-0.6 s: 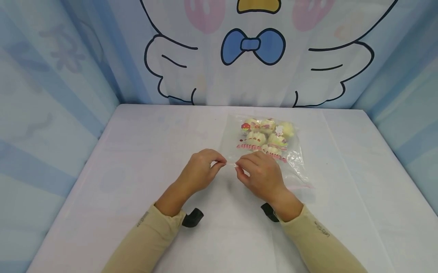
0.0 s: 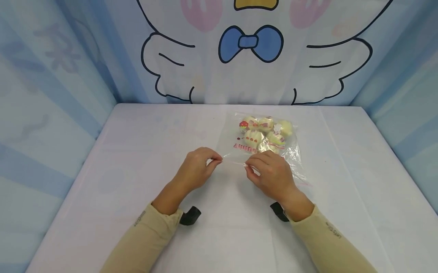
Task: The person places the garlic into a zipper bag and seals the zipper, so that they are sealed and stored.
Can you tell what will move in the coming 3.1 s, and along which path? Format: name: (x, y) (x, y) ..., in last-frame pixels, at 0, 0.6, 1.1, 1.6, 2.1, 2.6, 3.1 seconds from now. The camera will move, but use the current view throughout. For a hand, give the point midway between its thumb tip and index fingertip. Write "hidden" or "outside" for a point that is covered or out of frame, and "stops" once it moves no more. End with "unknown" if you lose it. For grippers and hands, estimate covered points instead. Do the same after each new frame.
left hand: (222, 161) (221, 160) (220, 159) (218, 158) (217, 158) (215, 158) (213, 158)
right hand: (248, 165) (257, 165) (266, 167) (274, 166) (280, 166) (290, 167) (297, 167)

